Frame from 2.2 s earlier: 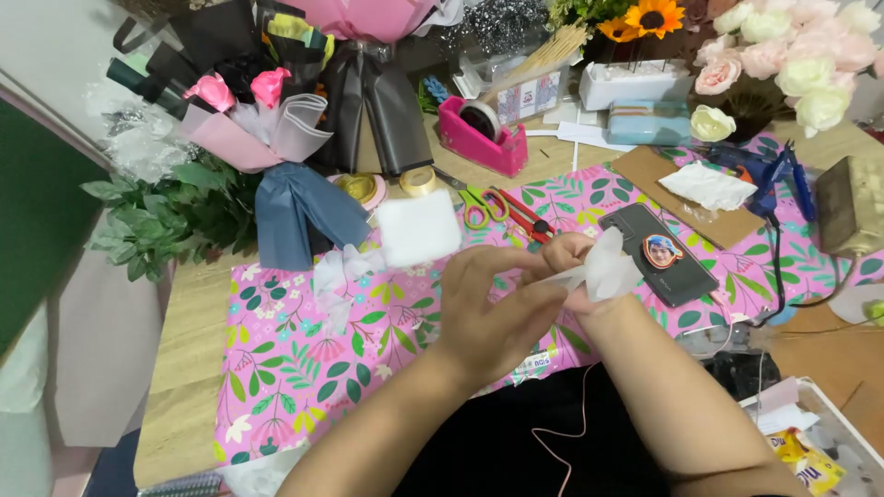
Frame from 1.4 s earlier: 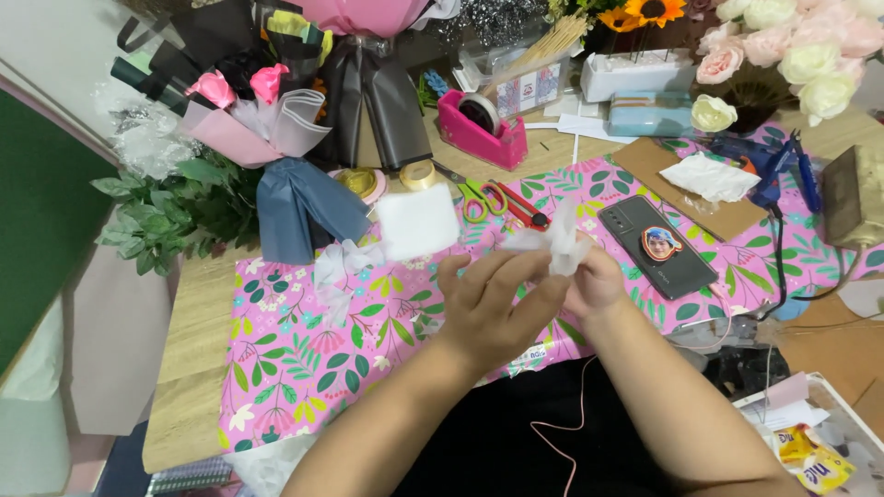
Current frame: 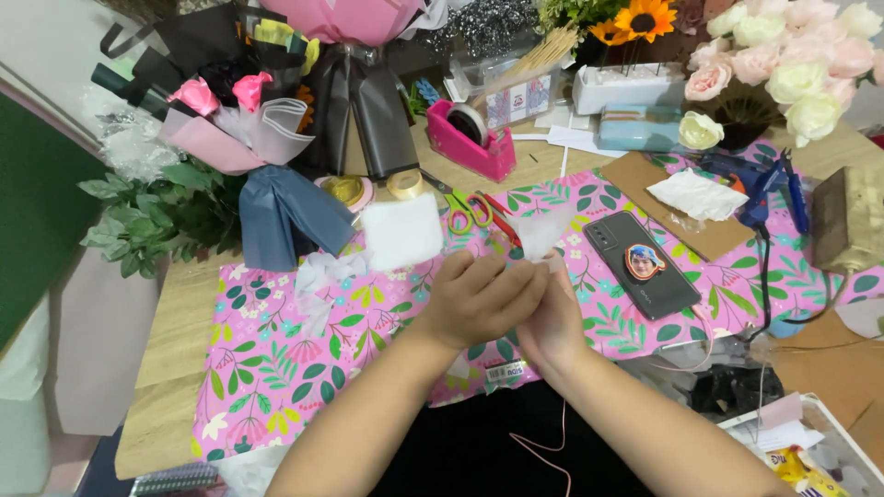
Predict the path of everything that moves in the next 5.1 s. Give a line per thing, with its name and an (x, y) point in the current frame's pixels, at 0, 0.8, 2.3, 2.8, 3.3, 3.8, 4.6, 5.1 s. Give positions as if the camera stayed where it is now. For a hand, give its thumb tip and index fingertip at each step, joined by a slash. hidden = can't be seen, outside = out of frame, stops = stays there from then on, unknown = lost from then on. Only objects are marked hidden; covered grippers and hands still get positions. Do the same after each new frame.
folded white tissue paper: (541, 232) (537, 192) (441, 188) (459, 188) (465, 191) (439, 194) (438, 195) (437, 208)
left hand: (530, 271)/(539, 278) (544, 240)/(536, 211) (454, 199)/(446, 218) (465, 204)/(461, 199) (471, 213)/(464, 208) (465, 208)/(460, 207) (453, 217)/(461, 217) (452, 208)/(456, 218)
right hand: (544, 262)/(537, 256) (533, 229)/(531, 215) (457, 210)/(451, 204) (460, 211)/(455, 203) (466, 209)/(455, 196) (472, 209)/(463, 205) (451, 210)/(452, 208) (459, 218)/(455, 217)

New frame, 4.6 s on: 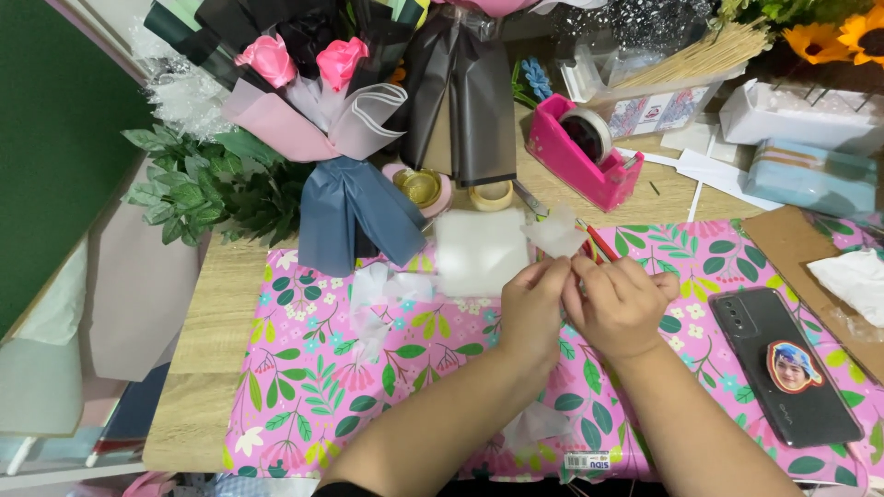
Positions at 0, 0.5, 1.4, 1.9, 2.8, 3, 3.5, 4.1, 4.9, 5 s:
folded white tissue paper: (557, 236) (551, 252) (596, 253) (611, 258) (585, 264) (581, 264) (583, 257) (586, 251) (582, 246) (579, 244)
pink tape dispenser: (584, 155) (584, 155) (584, 155) (584, 155) (584, 155) (584, 155) (584, 155) (580, 160) (580, 167) (576, 171)
left hand: (568, 265)/(575, 265) (576, 263)/(575, 273) (574, 264)/(572, 258) (588, 269)/(581, 269) (582, 271)/(571, 263) (579, 273)/(569, 263) (564, 265)/(559, 249) (570, 262)/(561, 257) stops
right hand: (576, 265)/(578, 264) (574, 267)/(571, 266) (587, 248)/(582, 252) (606, 268)/(612, 265) (582, 288)/(581, 292) (570, 287)/(575, 298) (676, 179)/(663, 164) (625, 158)/(627, 162) (637, 173)/(629, 182) (636, 177)/(626, 183)

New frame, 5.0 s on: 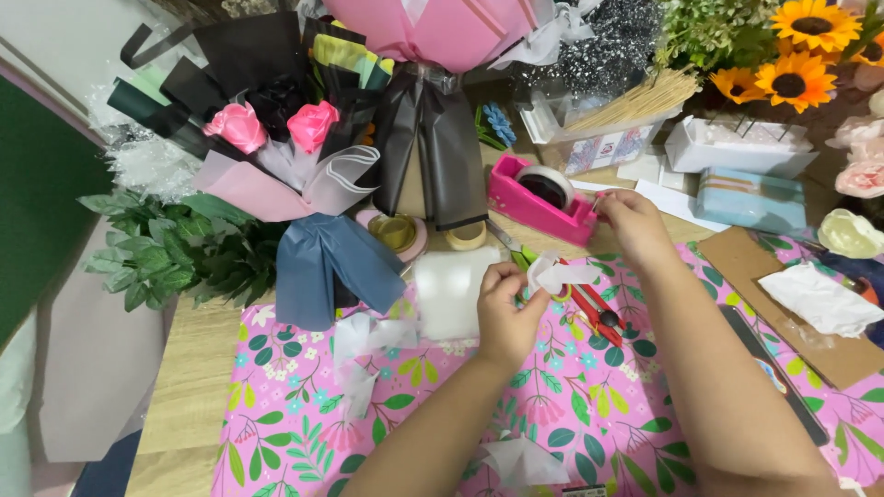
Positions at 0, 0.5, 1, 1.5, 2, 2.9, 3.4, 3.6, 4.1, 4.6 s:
folded white tissue paper: (555, 275) (554, 274) (557, 276) (557, 276) (555, 274) (551, 270) (542, 260) (535, 259) (650, 298) hidden
pink tape dispenser: (544, 202) (546, 209) (560, 214) (562, 212) (560, 212) (559, 212) (562, 211) (560, 219) stops
left hand: (545, 291)/(536, 288) (545, 292)/(536, 291) (551, 292)/(539, 297) (555, 291)/(547, 287) (554, 289)/(547, 281) (549, 287)/(541, 283) (543, 279)/(531, 280) (546, 280)/(535, 275) (667, 340)/(667, 345) unknown
right hand: (600, 205)/(591, 211) (610, 210)/(603, 221) (626, 205)/(618, 212) (633, 213)/(629, 219) (630, 211)/(626, 216) (622, 210)/(623, 213) (620, 212)/(623, 214) (646, 211)/(638, 222) (766, 411)/(756, 408) outside

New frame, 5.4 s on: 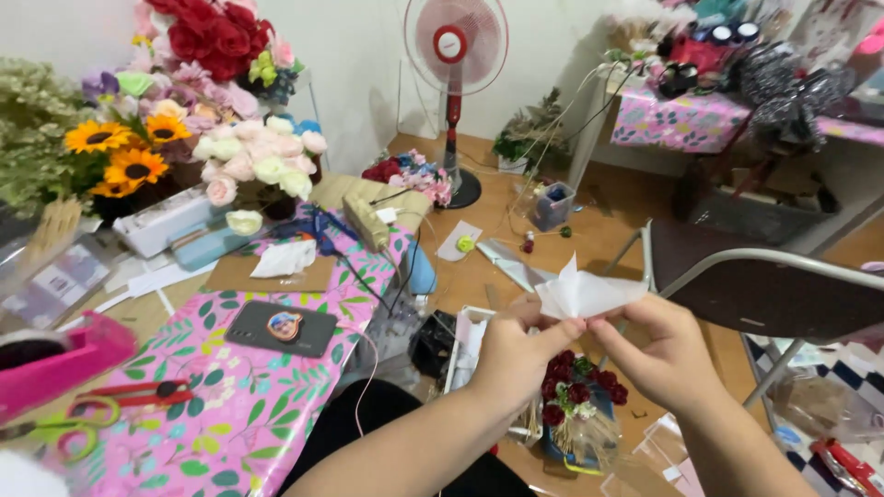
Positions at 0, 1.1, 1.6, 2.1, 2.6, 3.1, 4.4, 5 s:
folded white tissue paper: (580, 294) (530, 299) (526, 300) (510, 304) (434, 313) (224, 373) (158, 344) (193, 328)
left hand: (581, 317)/(580, 318) (531, 332)/(525, 323) (525, 334)/(513, 329) (519, 338)/(513, 328) (424, 352)/(431, 345) (257, 396)/(262, 393) (140, 396)/(129, 369) (125, 400)/(113, 407)
right hand: (594, 322)/(590, 320) (542, 333)/(538, 326) (534, 324)/(539, 330) (517, 336)/(528, 343) (485, 349)/(478, 283) (244, 421)/(248, 418) (181, 376)/(159, 356) (210, 364)/(211, 365)

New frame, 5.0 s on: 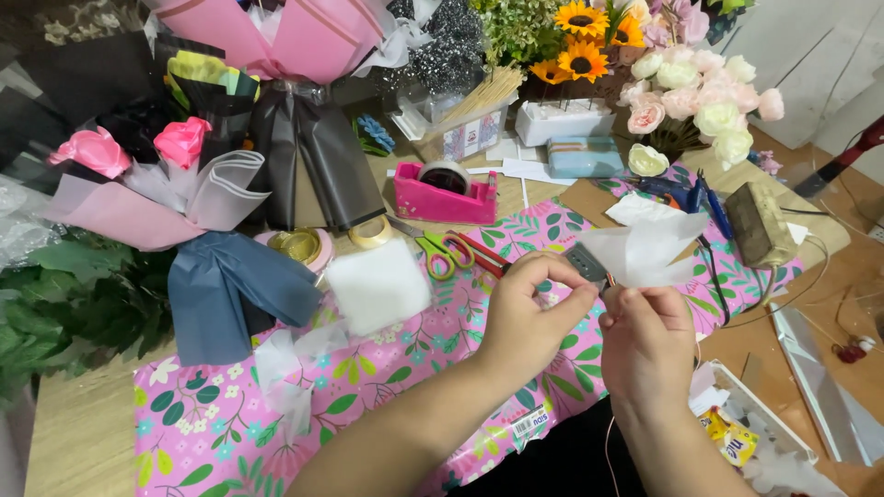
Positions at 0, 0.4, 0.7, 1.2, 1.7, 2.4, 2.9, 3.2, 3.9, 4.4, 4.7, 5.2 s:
folded white tissue paper: (638, 253) (625, 252) (615, 253) (611, 261) (621, 266) (607, 260) (611, 263) (622, 280) (629, 268) (638, 316) (634, 316) (627, 315)
left hand: (590, 288)/(582, 289) (597, 294)/(598, 293) (600, 295)/(602, 288) (600, 294)/(600, 286) (619, 313)/(613, 302) (599, 292)/(599, 292) (602, 297)/(601, 297) (610, 308)/(612, 300) (604, 302)/(608, 297) (620, 332)/(613, 342) (607, 338)/(610, 336) (599, 344)/(609, 343)
right hand: (627, 293)/(634, 297) (612, 297)/(614, 296) (613, 294)/(615, 290) (601, 294)/(613, 293) (609, 303)/(623, 299) (611, 301)/(614, 291) (605, 305)/(607, 302) (610, 308)/(624, 316) (651, 305)/(652, 302) (619, 337)/(616, 330) (610, 356)/(601, 336) (611, 351)/(599, 338)

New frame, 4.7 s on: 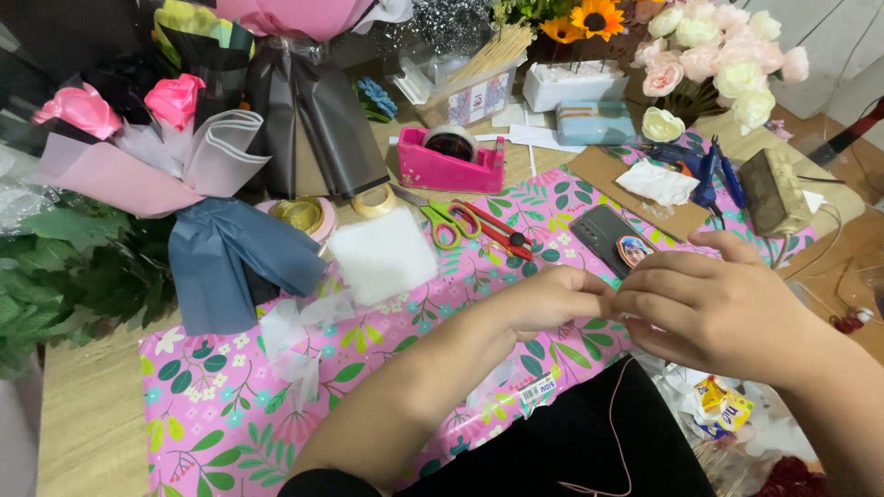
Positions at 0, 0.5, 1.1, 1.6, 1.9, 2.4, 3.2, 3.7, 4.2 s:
folded white tissue paper: (649, 285) (642, 284) (634, 284) (620, 277) (621, 275) (633, 295) (591, 242) (569, 213) (564, 212)
left hand: (619, 308)/(621, 306) (610, 314)/(620, 313) (601, 304)/(618, 306) (597, 298)/(614, 300) (600, 299)/(615, 298) (613, 305)/(614, 312) (602, 307)/(589, 314) (572, 249)/(575, 248) (545, 222)/(543, 227)
right hand: (625, 325)/(616, 305) (626, 320)/(613, 307) (613, 299)/(606, 305) (613, 294)/(602, 299) (610, 291)/(604, 295) (623, 314)/(607, 305) (620, 294)/(606, 302) (627, 238)/(624, 228) (547, 232)/(559, 214)

